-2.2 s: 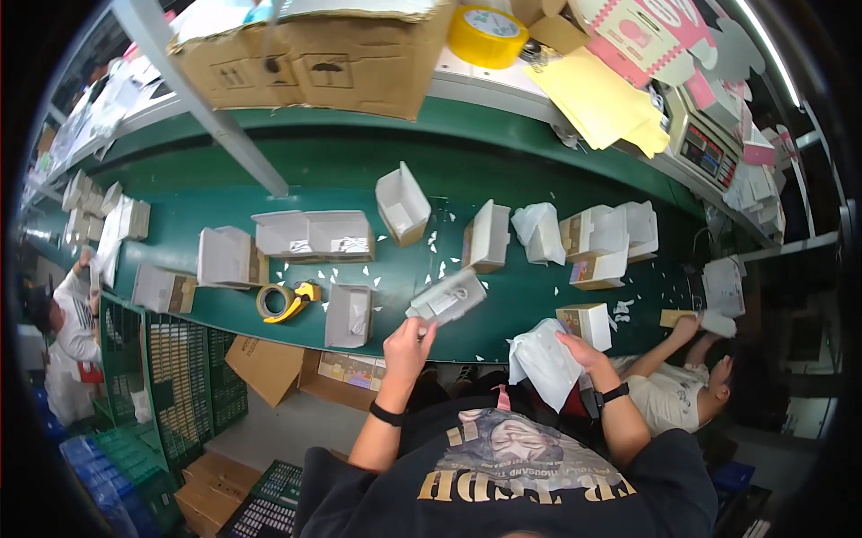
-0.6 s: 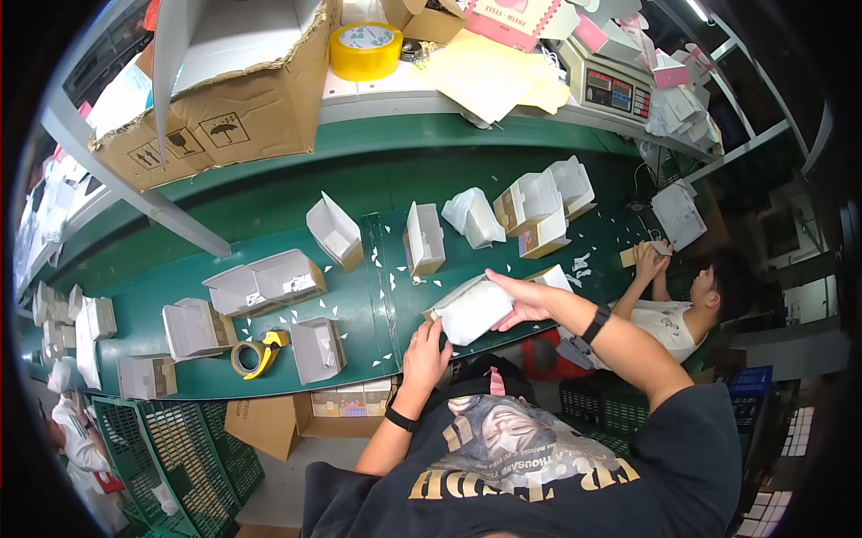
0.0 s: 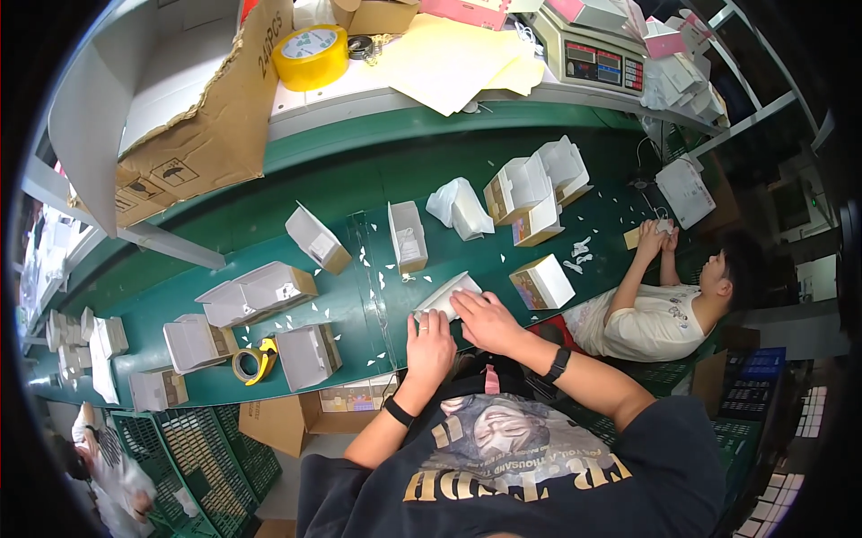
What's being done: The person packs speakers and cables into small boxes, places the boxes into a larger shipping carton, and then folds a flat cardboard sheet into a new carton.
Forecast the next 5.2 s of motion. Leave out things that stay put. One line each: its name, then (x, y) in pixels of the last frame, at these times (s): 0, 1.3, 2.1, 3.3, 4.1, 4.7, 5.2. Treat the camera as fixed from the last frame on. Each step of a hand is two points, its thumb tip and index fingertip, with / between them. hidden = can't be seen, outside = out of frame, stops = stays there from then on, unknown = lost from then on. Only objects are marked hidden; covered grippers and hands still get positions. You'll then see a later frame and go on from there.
left hand: (448, 335)/(443, 312) (434, 308)/(426, 304) (443, 329)/(441, 303) (457, 317)/(454, 310) (450, 324)/(432, 287) unknown
right hand: (461, 330)/(454, 302) (458, 297)/(446, 283) (466, 311)/(448, 301) (459, 318)/(451, 315) (454, 306)/(451, 319) (457, 309)/(461, 325) (459, 308)/(461, 320)

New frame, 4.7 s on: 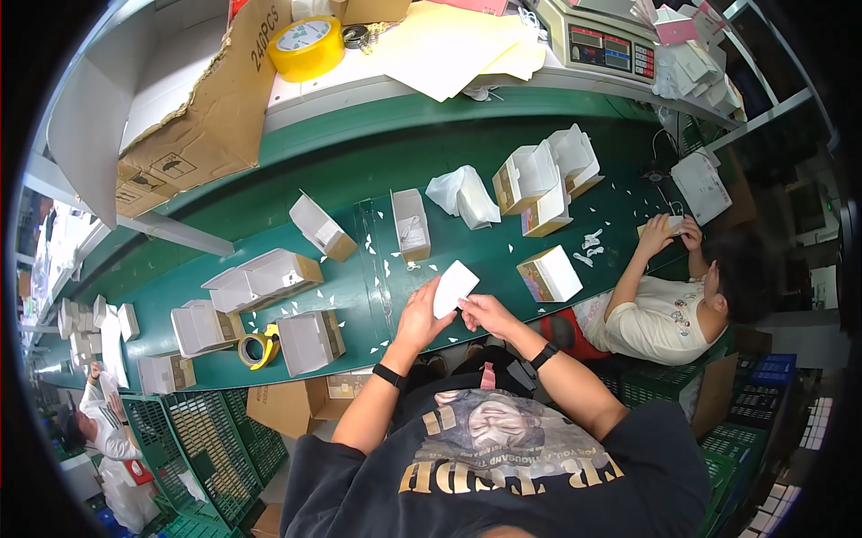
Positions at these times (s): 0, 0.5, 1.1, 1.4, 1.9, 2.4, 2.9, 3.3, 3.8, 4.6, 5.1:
small printed speaker box: (454, 289) (460, 285) (423, 389) (380, 389) (403, 357) hidden hidden hidden hidden hidden hidden
small printed speaker box: (550, 274) (550, 274) (550, 274) (550, 274) (550, 274) (550, 274) (550, 274) (553, 280) (419, 417) (421, 468) (367, 437)
small printed speaker box: (656, 229) (656, 229) (656, 229) (656, 229) (656, 229) (596, 254) (602, 259) (619, 261) (536, 351) (409, 335) (411, 345)
right hand: (460, 300)/(465, 316) (463, 299)/(465, 311) (513, 345)/(515, 351) (532, 357)/(533, 362) (570, 382)/(568, 386) (568, 280)/(589, 251) (579, 289)/(597, 245) (597, 289)/(620, 263) (530, 369)/(527, 335) (398, 328)/(402, 322) (402, 351)/(403, 355)

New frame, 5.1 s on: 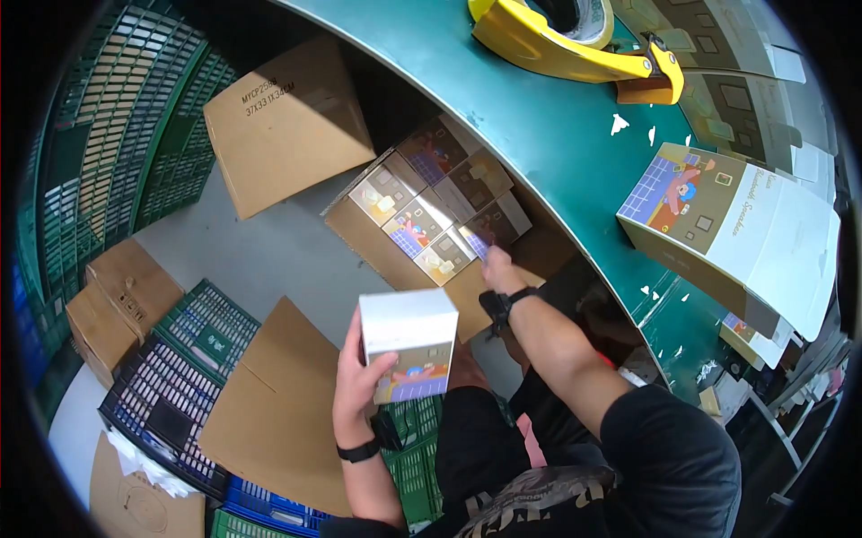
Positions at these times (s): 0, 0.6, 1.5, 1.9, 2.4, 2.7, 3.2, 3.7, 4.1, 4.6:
small printed speaker box: (408, 344) (416, 237) hidden hidden hidden hidden hidden hidden hidden hidden
foldable brown cardboard carton: (279, 406) (279, 406) (279, 406) (279, 406) (289, 436) (279, 438) (288, 439) (252, 441) (158, 485) (143, 528)
left hand: (393, 354)/(369, 310) (412, 215)/(400, 193) (389, 421)/(390, 419) (314, 460)/(304, 458) (289, 459)/(278, 461) (292, 462)/(278, 466) (295, 458)/(282, 461) (263, 477)/(261, 473) outside outside
right hand: (489, 235)/(480, 237) (432, 244)/(425, 235) (491, 309)/(479, 310) (609, 368)/(604, 373) (563, 409)/(560, 410) (473, 432)/(473, 420) (467, 419)/(469, 408) (362, 457)/(370, 437) (121, 416)/(156, 356) unknown

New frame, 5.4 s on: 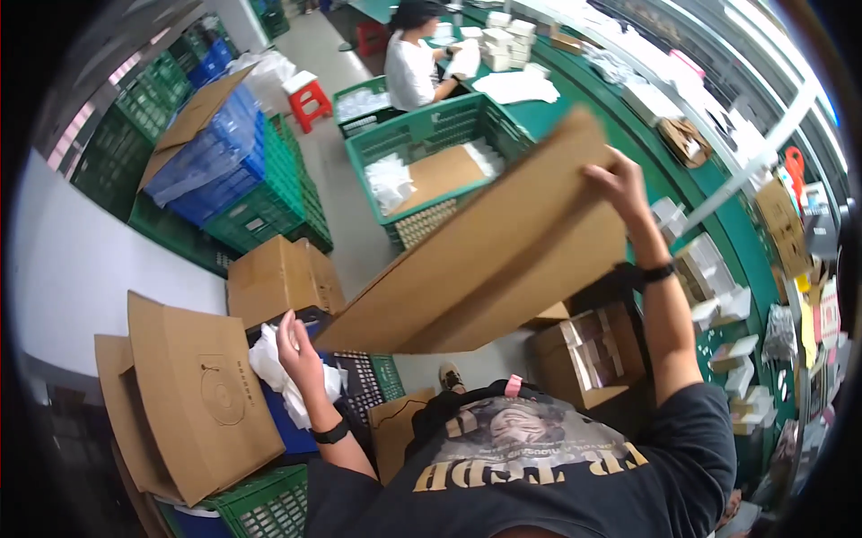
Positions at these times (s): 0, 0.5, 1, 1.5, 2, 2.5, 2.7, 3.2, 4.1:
foldable brown cardboard carton: (485, 256) (506, 231) (509, 271) (522, 261) (516, 254) (533, 264) (545, 268) (534, 303) (559, 257)
left hand: (313, 320)/(307, 308) (332, 239)/(334, 234) (345, 266)/(362, 262) (372, 266)/(375, 273) (386, 269)/(390, 265) (374, 260)/(379, 262) (368, 262)/(375, 262) (347, 279)/(352, 273) (465, 283)/(476, 295)
right hand: (586, 165)/(587, 154) (674, 216)/(670, 213) (656, 297)/(626, 296) (653, 323)/(647, 334) (632, 303)/(629, 307) (647, 317)/(644, 317) (659, 308)/(652, 310) (627, 320)/(618, 328) (481, 302)/(491, 289)

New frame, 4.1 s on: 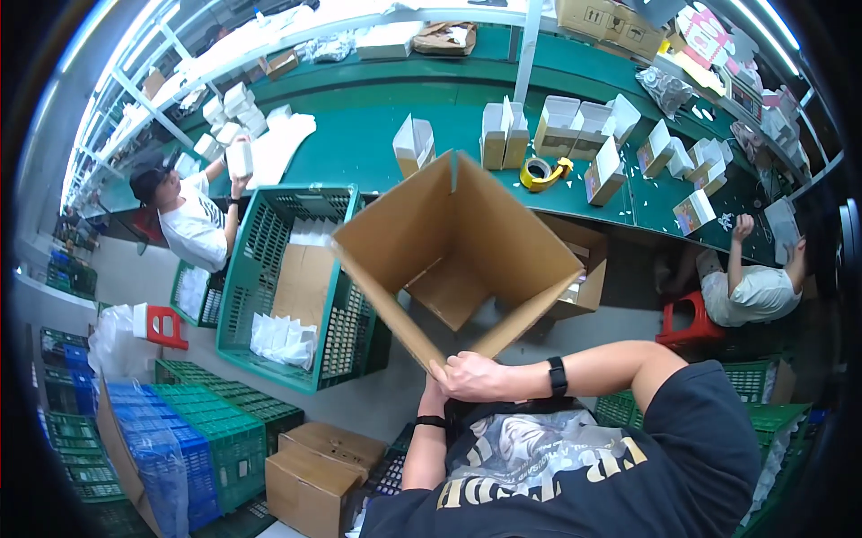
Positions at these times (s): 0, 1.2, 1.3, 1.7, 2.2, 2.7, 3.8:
foldable brown cardboard carton: (455, 262) (420, 245) (420, 242) (427, 242) (429, 247) (423, 259) (424, 257)
left hand: (416, 359)/(431, 352) (389, 304)/(360, 264) (391, 305)/(362, 265) (378, 303)/(354, 267) (392, 187)/(380, 178) (438, 260)/(415, 237) (417, 260)/(402, 243)
right hand: (449, 381)/(443, 364) (502, 255)/(495, 220) (498, 254)/(492, 217) (519, 245)/(513, 217) (510, 239)/(502, 213) (504, 237)/(496, 210) (507, 245)/(499, 214)

